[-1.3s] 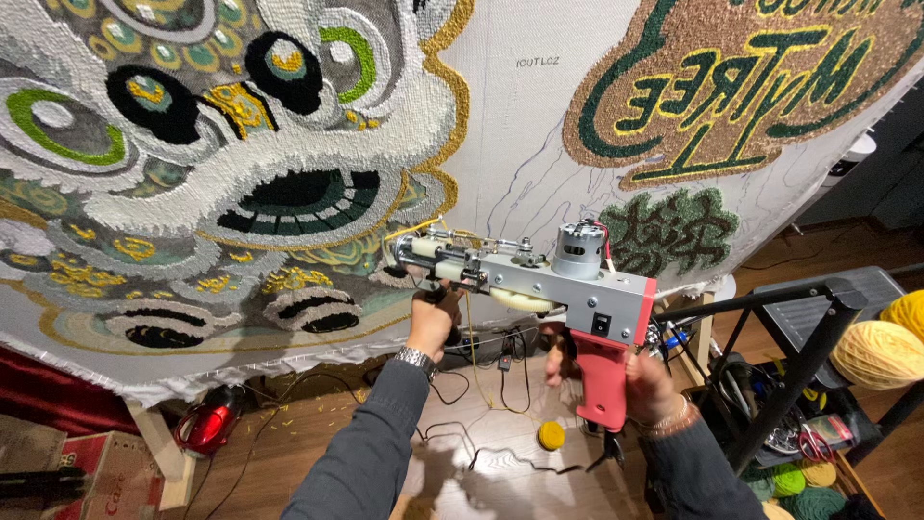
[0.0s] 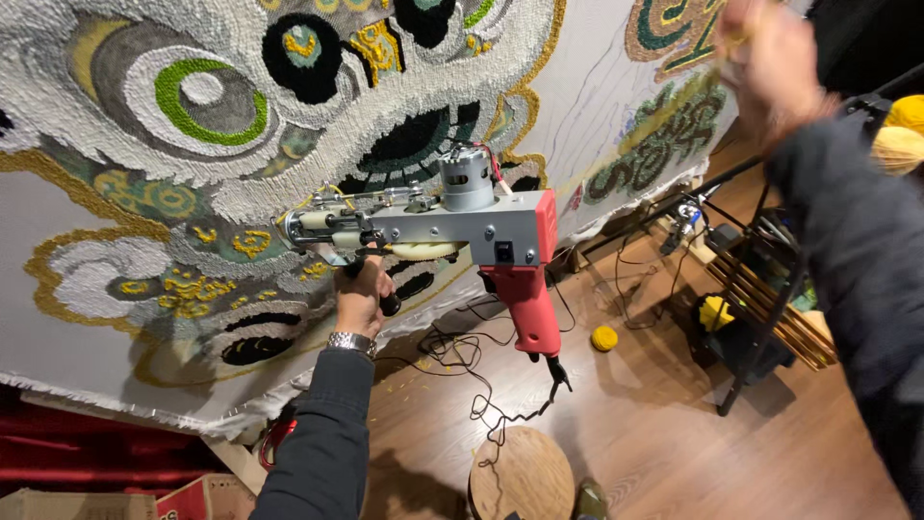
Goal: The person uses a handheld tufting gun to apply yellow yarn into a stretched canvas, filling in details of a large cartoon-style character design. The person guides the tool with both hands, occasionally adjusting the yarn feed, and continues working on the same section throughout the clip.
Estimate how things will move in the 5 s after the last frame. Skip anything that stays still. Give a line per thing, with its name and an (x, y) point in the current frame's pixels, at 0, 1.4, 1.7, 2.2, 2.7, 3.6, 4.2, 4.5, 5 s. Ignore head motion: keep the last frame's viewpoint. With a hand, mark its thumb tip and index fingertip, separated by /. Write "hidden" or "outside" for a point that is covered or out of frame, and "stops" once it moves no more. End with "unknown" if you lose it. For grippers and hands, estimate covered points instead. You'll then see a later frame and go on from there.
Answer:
gray and red tufting gun: (448, 231) (471, 233) (488, 219) (489, 195) (510, 166) (585, 150) (645, 101) (644, 95) (631, 87)
yellow yarn strand: (650, 152) (630, 174) (622, 175) (455, 309) (412, 285) (459, 245) (491, 213) (508, 222) (502, 211)
left hand: (374, 254)/(377, 276) (387, 249)/(388, 253) (396, 243)/(397, 238) (393, 229)/(400, 226) (416, 207)/(422, 208) (471, 168)/(478, 170) (516, 118)/(518, 121) (520, 117)/(523, 122) (508, 129)/(508, 136)
right hand: (738, 40)/(719, 52) (673, 121)/(661, 127) (659, 135)/(649, 144) (626, 179)/(623, 151) (575, 179)/(546, 213) (646, 169)/(601, 198) (712, 121)/(649, 155) (717, 112)/(657, 148) (701, 102)/(634, 153)

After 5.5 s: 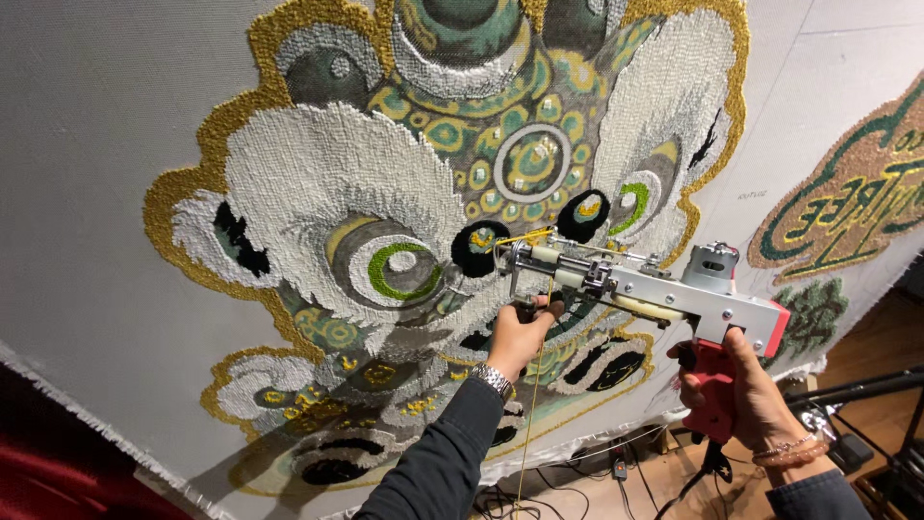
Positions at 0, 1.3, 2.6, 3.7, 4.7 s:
gray and red tufting gun: (671, 298) (658, 279) (647, 275) (588, 267) (582, 263)
yellow yarn strand: (533, 390) (512, 390) (514, 384) (493, 356) (490, 342)
left hand: (557, 308)/(549, 312) (539, 289)/(539, 296) (539, 286)/(529, 293) (510, 255)/(494, 272) (507, 245)/(497, 269)
right hand: (736, 331)/(681, 353) (716, 317)/(654, 346) (701, 314)/(644, 345) (580, 316)/(594, 341) (572, 313)/(588, 335)

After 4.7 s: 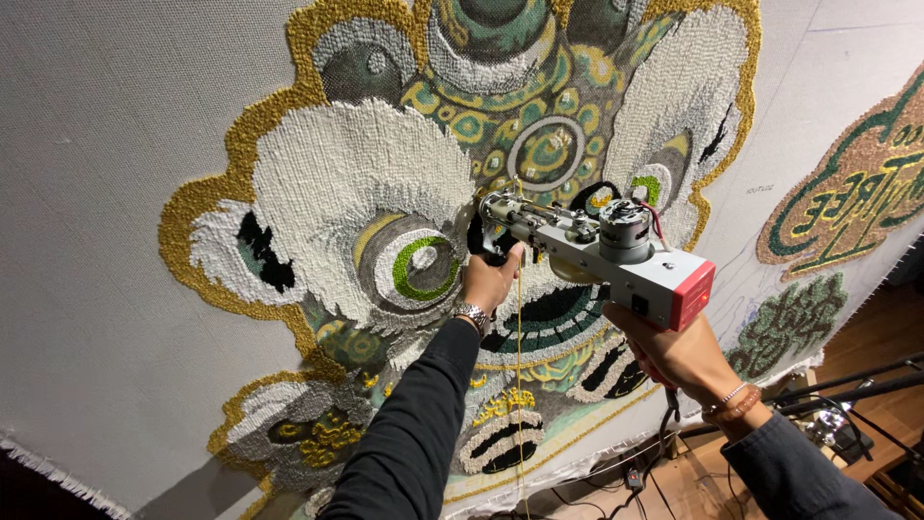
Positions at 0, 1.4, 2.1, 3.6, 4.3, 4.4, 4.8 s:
gray and red tufting gun: (606, 260) (610, 258) (611, 267) (697, 287) (679, 291) stops
yellow yarn strand: (520, 347) (547, 335) (537, 331) (575, 378) (552, 379) stops
left hand: (523, 249)/(514, 274) (499, 248)/(481, 267) (494, 257)/(475, 266) (589, 288)/(587, 290) (565, 305)/(568, 306) (565, 305)/(568, 307) (564, 309)/(562, 314)
right hand: (611, 307)/(626, 328) (614, 291)/(593, 317) (628, 296)/(594, 317) (741, 340)/(687, 353) (714, 341)/(668, 355) stops

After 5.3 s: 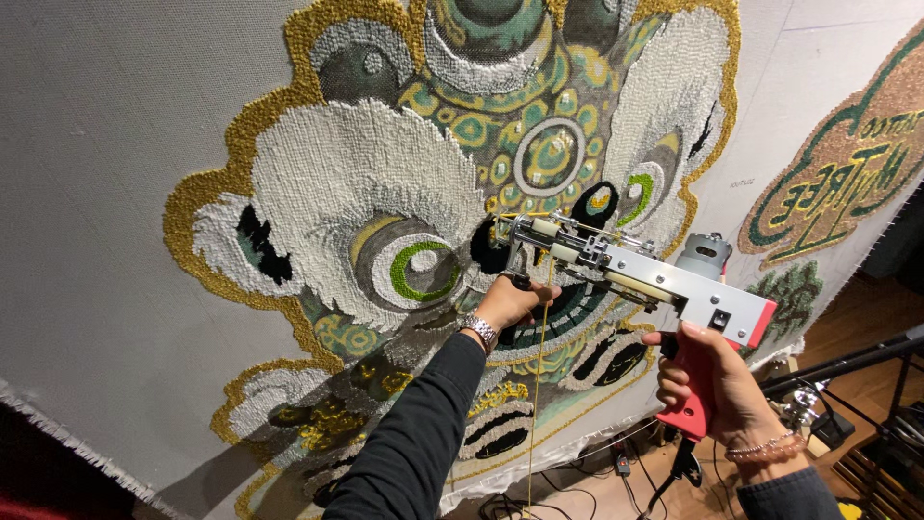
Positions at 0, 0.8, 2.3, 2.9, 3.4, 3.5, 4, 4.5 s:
gray and red tufting gun: (657, 277) (658, 276) (601, 239) (603, 239) (636, 249) (656, 257) (674, 272) (661, 266)
yellow yarn strand: (539, 364) (543, 364) (520, 329) (511, 323) (523, 337) (537, 347) (538, 358) (532, 361)
left hand: (558, 290)/(548, 300) (560, 288)/(550, 298) (513, 242)/(511, 249) (511, 239)/(504, 244) (548, 255)/(544, 250) (555, 258)/(558, 259) (565, 279)/(559, 283) (553, 276)/(549, 283)
right hand: (688, 326)/(645, 341) (692, 323)/(649, 339) (606, 290)/(614, 325) (603, 293)/(621, 331) (658, 306)/(659, 333) (677, 307)/(671, 345) (699, 320)/(666, 333) (688, 311)/(666, 338)

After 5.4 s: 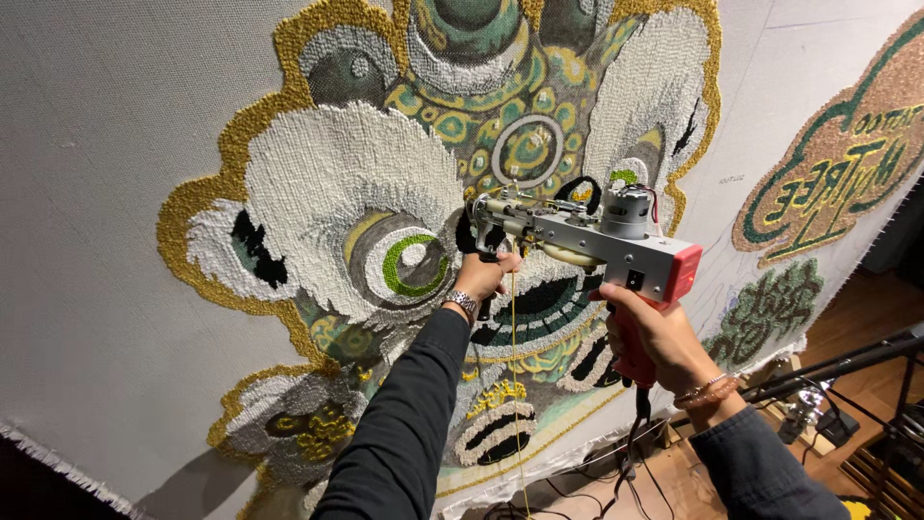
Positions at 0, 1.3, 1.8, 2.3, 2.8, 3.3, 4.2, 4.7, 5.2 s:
gray and red tufting gun: (599, 247) (601, 244) (601, 249) (620, 255) (666, 274) (658, 273) stops
yellow yarn strand: (514, 347) (545, 315) (531, 339) (525, 350) (547, 372) stops
left hand: (519, 256)/(513, 268) (520, 253)/(501, 270) (522, 254)/(519, 256) (537, 259)/(531, 251) (558, 272)/(563, 278) (556, 280)/(557, 289) (562, 285)/(560, 290) (559, 280)/(552, 289) (563, 282)/(556, 297)
right hand: (607, 287)/(595, 300) (607, 290)/(604, 312) (608, 295)/(597, 313) (642, 301)/(619, 312) (703, 325)/(661, 331) (687, 322)/(644, 330) (695, 321)/(660, 333) (686, 317)/(644, 327) (694, 316)/(661, 330)

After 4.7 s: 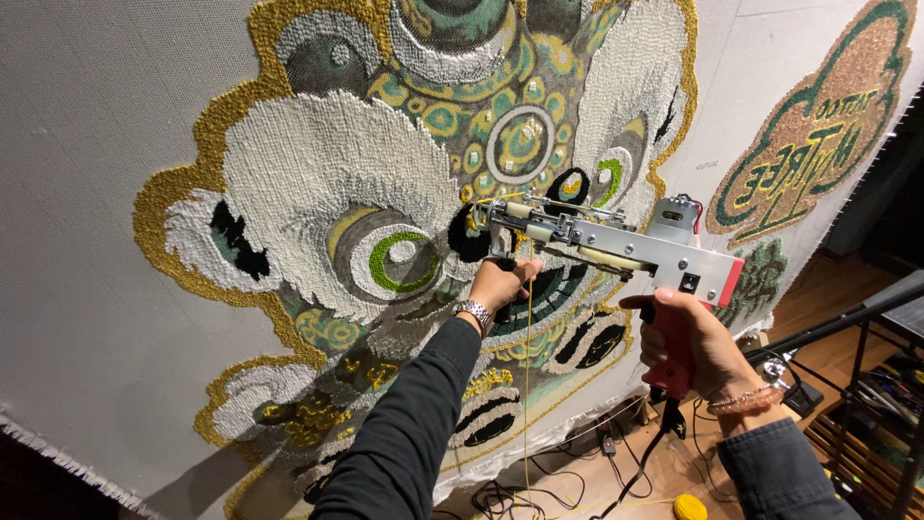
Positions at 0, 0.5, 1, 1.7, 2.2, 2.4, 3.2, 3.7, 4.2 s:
gray and red tufting gun: (631, 247) (637, 248) (636, 248) (602, 232) (585, 226) (585, 227) (576, 227) stops
yellow yarn strand: (527, 354) (533, 352) (531, 355) (516, 338) (501, 336) (500, 335) (507, 325) (519, 309) (549, 271)
left hand: (539, 263)/(533, 272) (543, 265)/(536, 279) (542, 263)/(534, 278) (516, 249)/(514, 257) (500, 245)/(496, 255) (500, 247)/(496, 254) (453, 250)/(438, 254) (450, 245)/(431, 242) (455, 246)/(438, 248)
right hand: (661, 294)/(622, 306) (670, 293)/(638, 308) (667, 291)/(629, 305) (619, 276)/(611, 292) (594, 269)/(579, 283) (596, 267)/(581, 283) (586, 268)/(573, 286) stops

